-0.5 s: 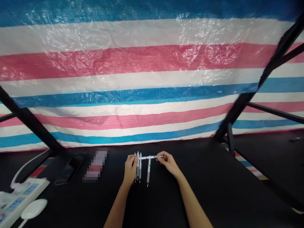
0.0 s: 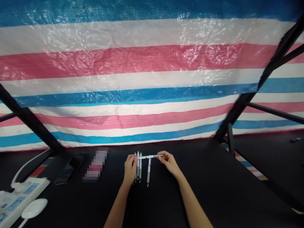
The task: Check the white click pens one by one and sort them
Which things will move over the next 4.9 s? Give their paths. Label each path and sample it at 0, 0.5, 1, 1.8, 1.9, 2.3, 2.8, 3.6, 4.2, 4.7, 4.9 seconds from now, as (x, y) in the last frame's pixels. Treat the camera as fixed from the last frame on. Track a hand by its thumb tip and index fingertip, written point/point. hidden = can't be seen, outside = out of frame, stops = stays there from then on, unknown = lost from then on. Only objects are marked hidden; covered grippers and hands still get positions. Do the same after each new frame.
white click pen: (149, 156) (147, 158) (147, 159) (137, 162) (140, 162) (137, 161) (138, 165) (137, 165) stops
white click pen: (149, 171) (149, 171) (149, 171) (149, 171) (149, 171) (149, 171) (149, 171) (148, 170) (154, 168) (150, 160) (150, 158)
left hand: (136, 156)/(138, 161) (136, 156)/(137, 163) (136, 156)/(138, 159) (134, 155)/(137, 160) (140, 157)/(140, 162) (137, 157)/(138, 162) (139, 160)/(138, 167) (140, 164)/(139, 168) (141, 162)/(140, 162) (141, 160)/(144, 156) (140, 159)/(142, 156)
right hand: (158, 157)/(157, 153) (159, 155)/(160, 163) (159, 153)/(162, 166) (140, 174)/(144, 181) (139, 175)/(144, 182) (145, 165)/(148, 173) (150, 164)/(151, 167) (148, 167)/(151, 168) (154, 167)/(152, 167) (154, 161)/(151, 161) (156, 158)/(154, 156)

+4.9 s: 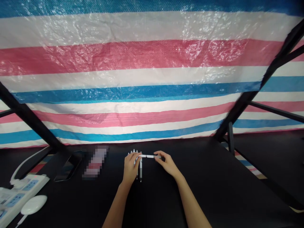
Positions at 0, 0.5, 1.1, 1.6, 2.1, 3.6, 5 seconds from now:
left hand: (139, 157)/(142, 154) (141, 157)/(142, 156) (135, 155)/(138, 163) (138, 156)/(141, 155) (139, 157)/(141, 157) (131, 154)/(135, 160) (135, 154)/(136, 163)
right hand: (155, 157)/(153, 154) (158, 153)/(161, 163) (155, 156)/(153, 161) (160, 151)/(158, 155) (160, 150)/(159, 155) (162, 149)/(160, 154) (158, 152)/(158, 158)

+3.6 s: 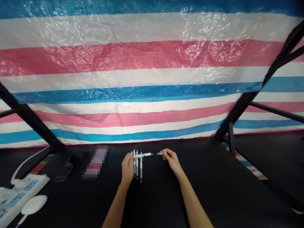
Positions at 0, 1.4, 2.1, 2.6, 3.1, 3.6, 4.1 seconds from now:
white click pen: (147, 155) (147, 157) (148, 157) (146, 157) (147, 157) (145, 158) (152, 171)
left hand: (131, 154)/(135, 160) (135, 155)/(136, 163) (135, 154)/(136, 163) (134, 154)/(135, 162) (134, 154)/(136, 163) (133, 154)/(135, 162) (141, 156)/(141, 163)
right hand: (163, 149)/(160, 154) (159, 152)/(158, 158) (160, 152)/(157, 159) (159, 155)/(159, 146) (158, 155)/(156, 151) (155, 155)/(151, 156) (149, 169)/(143, 158)

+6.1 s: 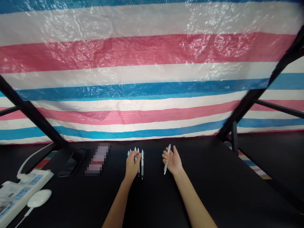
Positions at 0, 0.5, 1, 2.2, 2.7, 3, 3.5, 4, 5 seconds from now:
white click pen: (136, 161) (136, 161) (136, 161) (148, 162) stops
white click pen: (167, 159) (149, 161) (145, 163) (155, 163) stops
white click pen: (129, 164) (129, 164) (130, 165) (144, 167) (145, 167) (145, 167) (143, 164) stops
white click pen: hidden hidden (133, 163) (146, 163) (147, 164) (147, 164) (146, 163) stops
white click pen: (139, 163) (139, 163) (139, 163) (151, 163) stops
white click pen: (143, 164) (143, 164) (143, 164) (153, 165) (154, 165) (154, 165) (153, 165) (154, 164) (154, 162)
left hand: (139, 153)/(140, 155) (139, 153)/(140, 155) (130, 154)/(130, 152) (142, 161)/(143, 156) (144, 161)/(144, 156) (143, 160)/(144, 156) (145, 158)/(143, 156) (145, 159)/(144, 157) (148, 163)/(147, 156)
right hand: (172, 145)/(168, 149) (157, 149)/(153, 146) (154, 152)/(148, 148) unknown

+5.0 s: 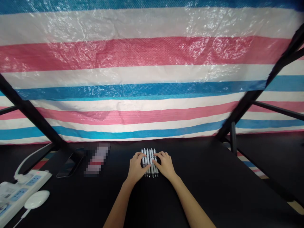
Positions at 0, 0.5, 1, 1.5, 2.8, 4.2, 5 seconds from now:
left hand: (148, 164)/(146, 157) (148, 164)/(147, 158) (143, 161)/(145, 157) (144, 162)/(146, 157) (145, 160)/(146, 157) (141, 159)/(142, 156) (141, 159)/(144, 160)

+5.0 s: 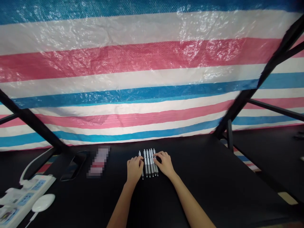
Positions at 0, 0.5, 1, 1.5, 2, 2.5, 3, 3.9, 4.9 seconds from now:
white click pen: (141, 165) (138, 159) (137, 156) (141, 156) (144, 156) (147, 155) (147, 157) (148, 159) (148, 164)
left hand: (141, 160)/(144, 160) (138, 154)/(134, 150) (137, 153)/(135, 152) (142, 154)/(138, 154) (143, 155)/(140, 155) (141, 155)/(140, 153) (140, 156)/(140, 155) (143, 159)/(143, 156) (141, 159)/(137, 171)
right hand: (154, 158)/(153, 156) (155, 156)/(154, 155) (156, 155)/(154, 156) (154, 158)/(152, 157) (154, 157)/(153, 160) (158, 153)/(156, 156) (157, 155)/(155, 159) (158, 153)/(159, 164) (156, 156)/(158, 166)

